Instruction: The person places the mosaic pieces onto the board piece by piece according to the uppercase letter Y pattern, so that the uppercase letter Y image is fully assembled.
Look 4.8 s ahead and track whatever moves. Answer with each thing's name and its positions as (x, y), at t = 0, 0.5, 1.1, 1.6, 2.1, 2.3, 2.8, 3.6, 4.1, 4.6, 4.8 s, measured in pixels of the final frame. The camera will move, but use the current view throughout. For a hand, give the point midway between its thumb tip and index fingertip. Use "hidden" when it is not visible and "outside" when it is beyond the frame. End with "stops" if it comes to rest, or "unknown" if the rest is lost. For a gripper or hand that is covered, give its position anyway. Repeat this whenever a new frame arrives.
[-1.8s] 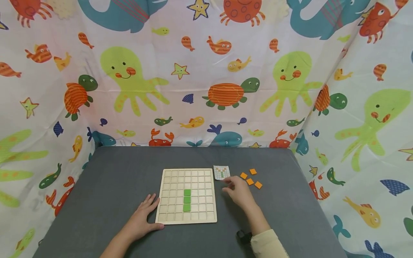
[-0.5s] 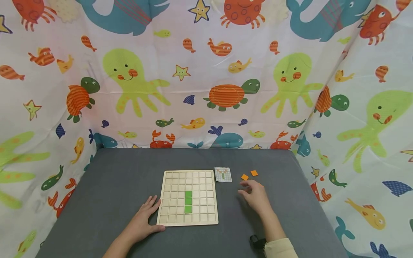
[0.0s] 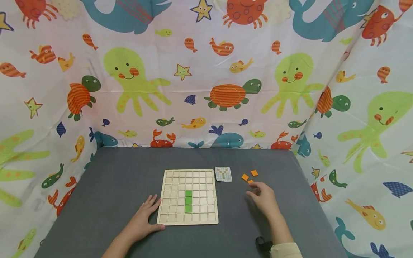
orange square tile: (260, 186) (260, 186) (260, 186) (259, 186) (258, 187) (259, 186) (252, 181) (234, 180) (226, 179) (218, 179) (215, 180)
right hand: (249, 188) (258, 189) (261, 187) (260, 187) (260, 187) (260, 186) (252, 181) (236, 180) (227, 178) (219, 179) (216, 180)

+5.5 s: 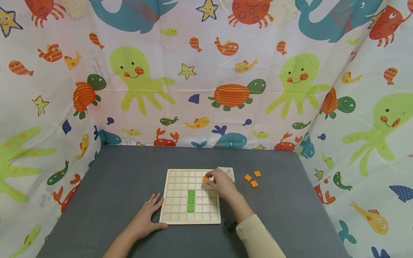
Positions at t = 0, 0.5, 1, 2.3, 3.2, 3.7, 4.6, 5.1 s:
orange square tile: (206, 179) (198, 180) (190, 180) (179, 179) stops
right hand: (207, 179) (199, 180) (191, 179) (181, 178) (181, 179) (185, 175) (204, 173) (214, 173)

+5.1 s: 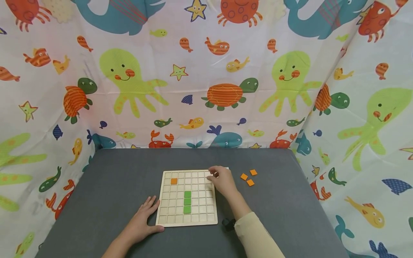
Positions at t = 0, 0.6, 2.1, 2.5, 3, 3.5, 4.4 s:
orange square tile: (250, 183) (250, 183) (250, 183) (250, 183) (250, 182) (251, 181) (238, 176)
right hand: (209, 173) (218, 174) (242, 177) (250, 178) (251, 181) (252, 181) (239, 176)

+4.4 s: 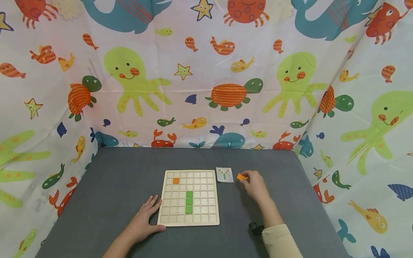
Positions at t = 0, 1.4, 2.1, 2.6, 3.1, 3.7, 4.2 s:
orange square tile: (241, 177) (217, 181) (207, 181) (199, 181) (193, 183) (185, 184) (182, 185)
right hand: (242, 177) (218, 180) (209, 181) (201, 181) (195, 182) (188, 183) (184, 185)

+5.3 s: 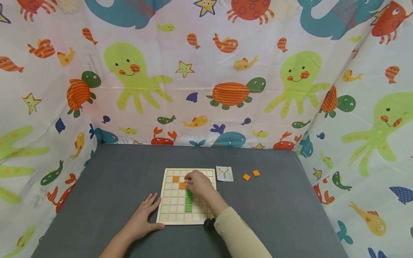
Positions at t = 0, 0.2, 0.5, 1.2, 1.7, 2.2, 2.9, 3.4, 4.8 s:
right hand: (187, 182) (189, 182) (194, 179) (204, 176) (213, 176) (221, 175) (234, 175) (243, 174) (257, 172)

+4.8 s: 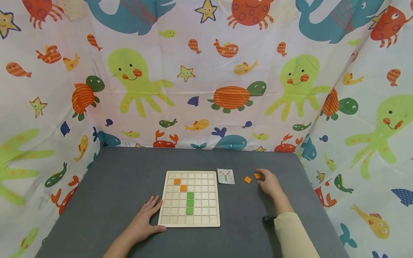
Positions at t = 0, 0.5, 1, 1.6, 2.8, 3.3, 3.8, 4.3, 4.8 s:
orange square tile: (257, 176) (257, 178) (257, 177) (252, 173) (239, 173) (232, 175) (224, 175) (215, 177) (208, 180)
right hand: (258, 175) (258, 178) (257, 177) (252, 173) (240, 174) (233, 174) (225, 175) (216, 177) (208, 180)

